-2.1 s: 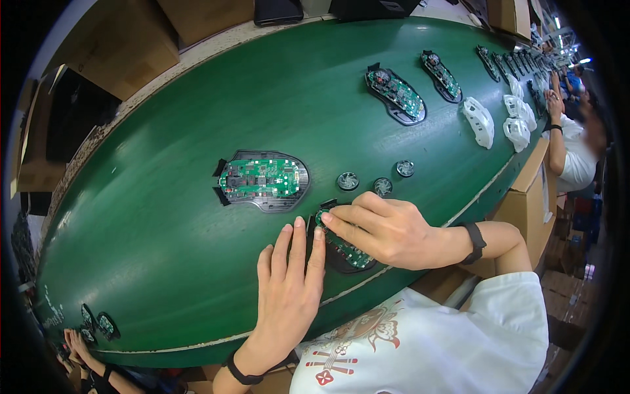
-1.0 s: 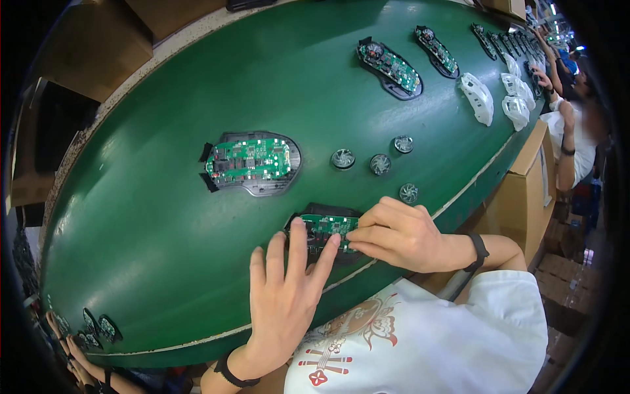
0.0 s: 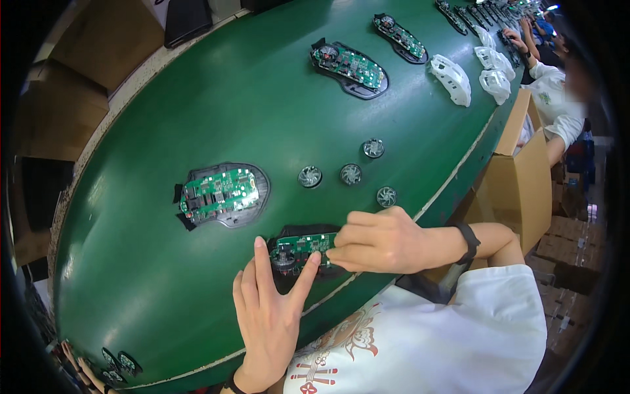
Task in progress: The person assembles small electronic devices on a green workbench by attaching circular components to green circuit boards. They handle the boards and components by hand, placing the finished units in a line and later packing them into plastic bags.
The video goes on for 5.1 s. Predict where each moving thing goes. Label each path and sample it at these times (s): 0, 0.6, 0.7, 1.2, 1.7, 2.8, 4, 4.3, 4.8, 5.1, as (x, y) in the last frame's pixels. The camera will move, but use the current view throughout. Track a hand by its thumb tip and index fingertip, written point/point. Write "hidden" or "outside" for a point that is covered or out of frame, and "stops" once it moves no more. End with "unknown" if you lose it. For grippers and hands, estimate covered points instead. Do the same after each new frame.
black mouse base with green circuit board: (305, 252) (309, 253) (309, 252) (308, 253) (314, 251) (315, 238) (271, 125) stops
black mouse base with green circuit board: (222, 196) (222, 196) (222, 196) (222, 196) (222, 196) (195, 204) (247, 263) (247, 281) (253, 284) (253, 282)
round spoked scroll wheel: (310, 176) (310, 176) (310, 176) (310, 176) (310, 176) (310, 176) (310, 176) (294, 202) (208, 257) (175, 316)
round spoked scroll wheel: (350, 174) (350, 174) (350, 174) (350, 174) (350, 174) (350, 174) (370, 149) hidden hidden hidden
left hand: (278, 293)/(311, 256) (280, 294)/(316, 258) (280, 293)/(316, 256) (288, 292)/(320, 254) (287, 289)/(323, 249) (237, 248)/(207, 197) (279, 299)/(275, 261) (268, 311)/(272, 280) (259, 323)/(253, 291) (264, 317)/(250, 285)
right hand: (338, 258)/(338, 252) (347, 258)/(346, 251) (345, 257)/(343, 251) (348, 254)/(356, 258) (359, 256)/(348, 246) (375, 253)/(345, 245) (373, 150)/(379, 112) (312, 202)/(302, 178) (264, 234)/(237, 216) (250, 286)/(214, 274)

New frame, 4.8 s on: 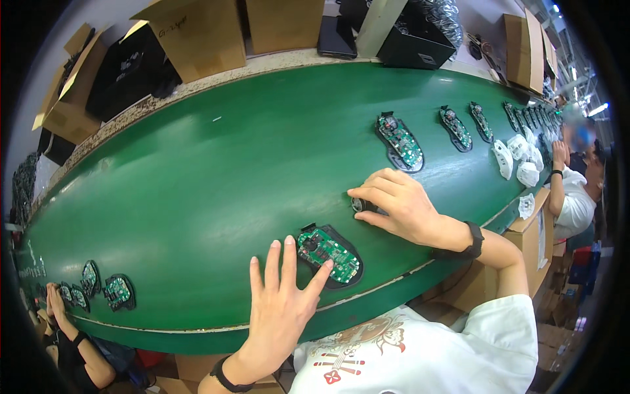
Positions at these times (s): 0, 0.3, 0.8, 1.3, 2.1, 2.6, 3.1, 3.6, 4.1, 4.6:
round spoked scroll wheel: (361, 205) (320, 243) (305, 246) (309, 238) (311, 240) hidden hidden hidden hidden (313, 243)
left hand: (308, 298)/(329, 262) (318, 293)/(330, 256) (318, 284)/(331, 254) (313, 283)/(330, 253) (315, 278)/(326, 254) (314, 280)/(330, 255) (298, 294)/(304, 251) (284, 286)/(300, 241) (299, 284)/(330, 250) (289, 288)/(329, 264)
right hand: (360, 217)/(352, 193) (339, 253)/(321, 230) (335, 251)/(310, 233) (342, 254)/(315, 235) (345, 260)/(318, 241) (345, 257)/(317, 238) (342, 262)/(316, 239) (349, 261)/(321, 240) (366, 266)/(363, 256) (349, 273)/(353, 268)

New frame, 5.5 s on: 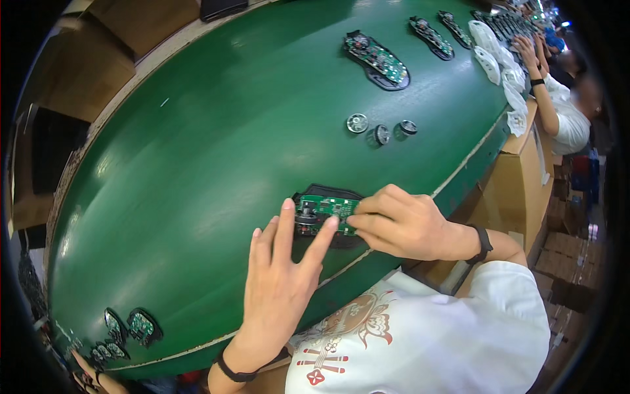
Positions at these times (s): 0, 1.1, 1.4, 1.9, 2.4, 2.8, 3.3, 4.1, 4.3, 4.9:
black mouse base with green circuit board: (329, 216) (301, 83) stops
black mouse base with green circuit board: (144, 327) (154, 314) (184, 276) (285, 216) (291, 237) (292, 236) (296, 233) (299, 229) (300, 227) (295, 228)
round spoked scroll wheel: (306, 221) (277, 66) stops
round spoked scroll wheel: (357, 123) (357, 123) (357, 123) (357, 123) (301, 213) (285, 218) (278, 218) (254, 241) stops
round spoked scroll wheel: (381, 134) hidden hidden hidden (326, 193) (317, 202) hidden hidden hidden (328, 185)
round spoked scroll wheel: (407, 128) hidden hidden (418, 119) hidden hidden hidden hidden hidden (336, 182)
left hand: (308, 266)/(329, 219) (181, 314)/(146, 303) (217, 288)/(189, 259) (297, 248)/(308, 206) (294, 270)/(304, 228) (291, 273)/(300, 237) (294, 266)/(299, 233) (284, 257)/(300, 227) (289, 256)/(300, 227) (295, 254)/(300, 226)
right hand: (365, 228)/(356, 217) (376, 106)/(369, 67) (404, 131)/(411, 92) (402, 123)/(406, 85) (320, 201)/(303, 182) (315, 210)/(293, 185) (312, 209)/(285, 188) (306, 221)/(275, 213) (311, 221)/(277, 211) (321, 227)/(288, 216)

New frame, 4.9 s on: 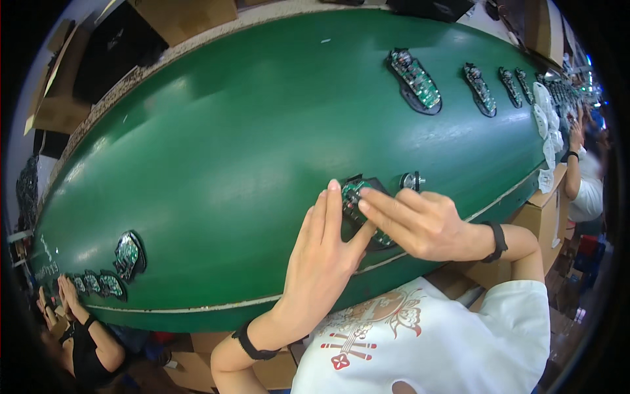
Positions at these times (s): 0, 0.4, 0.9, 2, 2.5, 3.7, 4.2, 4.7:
black mouse base with green circuit board: (368, 213) (370, 213) (370, 211) (370, 214) (372, 209) (386, 203) (367, 96) (415, 65)
black mouse base with green circuit board: (130, 255) (130, 255) (130, 255) (130, 255) (130, 255) (130, 255) (134, 247) (253, 185)
round spoked scroll wheel: (358, 200) hidden hidden (350, 212) (355, 209) (370, 196) (352, 76) (401, 39)
left hand: (351, 244)/(369, 214) (347, 253)/(369, 214) (329, 258)/(343, 205) (332, 253)/(369, 226) (340, 248)/(375, 217) (309, 229)/(306, 176) (180, 235)/(142, 217) (288, 242)/(288, 183)
right hand: (389, 220)/(368, 197) (380, 217)/(353, 187) (379, 219)/(353, 192) (388, 238)/(394, 233) (392, 232)/(403, 233) (419, 232)/(410, 212) (392, 133)/(387, 104) (479, 169)/(481, 121)

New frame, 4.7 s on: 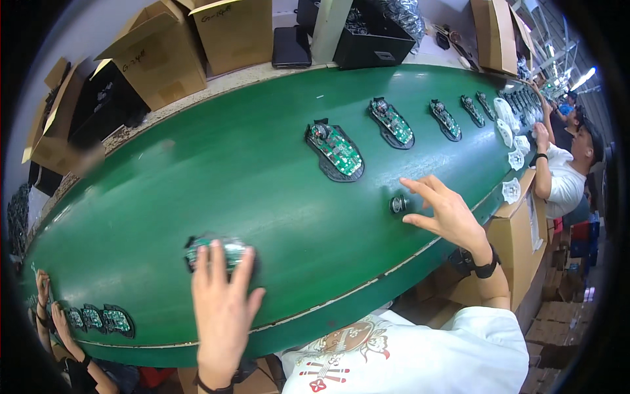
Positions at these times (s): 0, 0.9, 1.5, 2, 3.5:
black mouse base with green circuit board: (220, 256) (309, 260) (310, 258) (303, 258) (296, 263)
round spoked scroll wheel: (397, 205) (336, 240) (300, 245) (302, 246) (279, 269)
left hand: (253, 296)/(246, 253) (296, 299)/(311, 263) (298, 287)/(312, 265) (297, 287)/(316, 259) (275, 306)/(300, 276)
right hand: (407, 219)/(404, 178) (341, 254)/(327, 226) (311, 259)/(292, 235) (328, 258)/(297, 238) (327, 282)/(324, 271)

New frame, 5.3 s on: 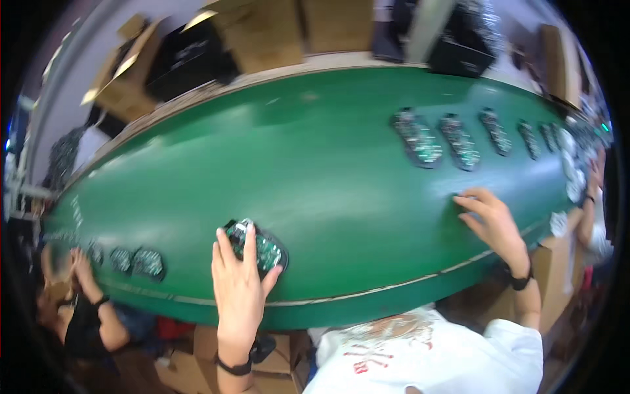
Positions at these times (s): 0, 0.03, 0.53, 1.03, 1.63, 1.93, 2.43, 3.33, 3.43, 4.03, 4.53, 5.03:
black mouse base with green circuit board: hidden hidden hidden hidden hidden hidden hidden hidden hidden hidden (376, 216) (369, 154)
black mouse base with green circuit board: (257, 248) (273, 242) (383, 243) (381, 243) (383, 242) (382, 239) (385, 238) (375, 246) (373, 247) (378, 243) hidden hidden
round spoked scroll wheel: (460, 201) (464, 201) (454, 216) (376, 227) (374, 223) hidden hidden (356, 242) (355, 243) (362, 240) (362, 201) (357, 134)
left hand: (273, 266)/(249, 224) (283, 267)/(264, 222) (363, 278)/(385, 234) (359, 270)/(379, 244) (358, 269)/(380, 245) (358, 270)/(379, 242) (362, 270)/(380, 243) (343, 281)/(374, 253) (342, 285)/(373, 255) (349, 279)/(380, 249) (341, 278)/(365, 236) (302, 278)/(310, 244)
right hand: (471, 221)/(465, 200) (469, 220)/(462, 199) (454, 229)/(449, 201) (386, 239)/(375, 218) (392, 232)/(372, 211) (392, 239)/(379, 218) (391, 237)/(373, 211) (397, 271)/(397, 261) (393, 273)/(393, 263) (391, 270)/(392, 262) (397, 258)/(391, 228) (380, 219)/(383, 189)

